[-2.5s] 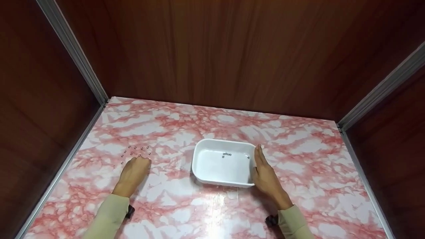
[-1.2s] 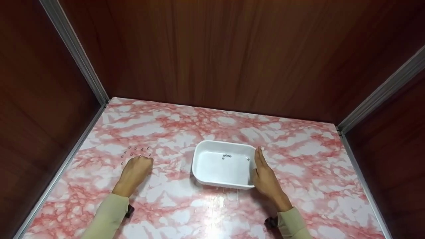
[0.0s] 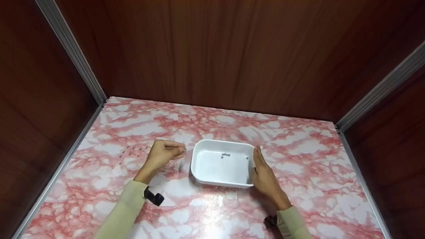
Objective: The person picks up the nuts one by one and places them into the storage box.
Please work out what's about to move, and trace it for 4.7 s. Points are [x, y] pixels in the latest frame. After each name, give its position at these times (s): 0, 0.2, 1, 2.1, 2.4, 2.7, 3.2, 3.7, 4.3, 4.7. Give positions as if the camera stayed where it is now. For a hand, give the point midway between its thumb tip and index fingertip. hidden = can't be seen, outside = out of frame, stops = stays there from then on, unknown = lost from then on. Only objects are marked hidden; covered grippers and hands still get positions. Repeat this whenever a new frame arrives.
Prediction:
small metal nut: [185, 148] [191, 148] [218, 148] [229, 147] [235, 157] stops
left hand: [187, 145] [193, 144] [221, 143] [234, 144] [234, 145] [234, 143] [228, 136] [204, 135] [170, 142] [139, 154]

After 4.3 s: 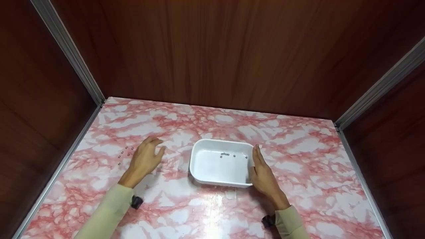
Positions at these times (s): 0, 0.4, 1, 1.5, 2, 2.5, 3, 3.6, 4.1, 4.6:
small metal nut: [119, 163] hidden hidden hidden hidden hidden hidden hidden hidden [180, 161]
left hand: [168, 142] [138, 154] [125, 164] [122, 168] [122, 168] [123, 166] [124, 167] [140, 162] [164, 154] [185, 157]

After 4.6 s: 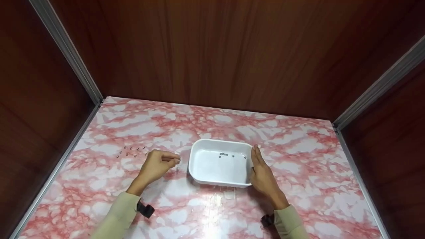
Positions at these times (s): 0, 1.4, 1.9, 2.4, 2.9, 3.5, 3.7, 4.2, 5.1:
small metal nut: [179, 161] [214, 151] [220, 147] [221, 147] [218, 155] stops
left hand: [184, 157] [217, 147] [224, 143] [225, 144] [223, 143] [219, 141] [215, 139] [185, 137] [153, 150]

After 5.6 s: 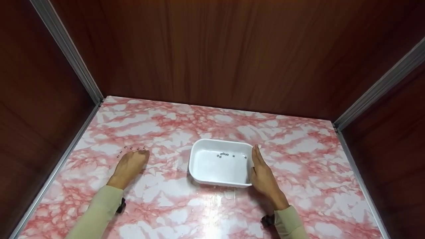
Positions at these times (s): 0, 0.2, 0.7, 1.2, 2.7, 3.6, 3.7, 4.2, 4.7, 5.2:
small metal nut: hidden hidden hidden hidden [185, 145] [211, 145] [214, 146] [221, 148] [223, 149] [226, 164]
left hand: [147, 156] [147, 156] [147, 158] [149, 158] [187, 141] [214, 140] [217, 142] [225, 145] [227, 147] [226, 144]

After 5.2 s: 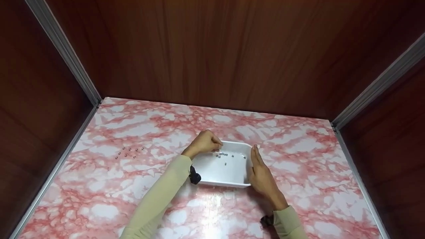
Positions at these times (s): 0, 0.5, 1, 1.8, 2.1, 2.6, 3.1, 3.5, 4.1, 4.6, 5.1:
left hand: [225, 144] [220, 139] [206, 135] [173, 140] [160, 147] [143, 154] [136, 160] [134, 163] [136, 162] stops

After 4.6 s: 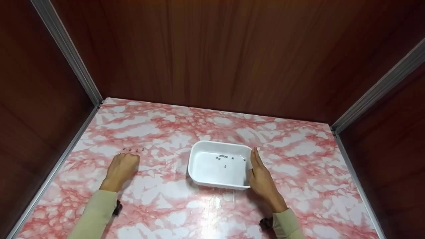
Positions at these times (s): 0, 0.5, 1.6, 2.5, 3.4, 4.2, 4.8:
small metal nut: hidden hidden [167, 154] [192, 150] [213, 150] [220, 149] [227, 166]
left hand: [137, 160] [137, 161] [171, 152] [194, 147] [216, 146] [225, 146] [229, 149]

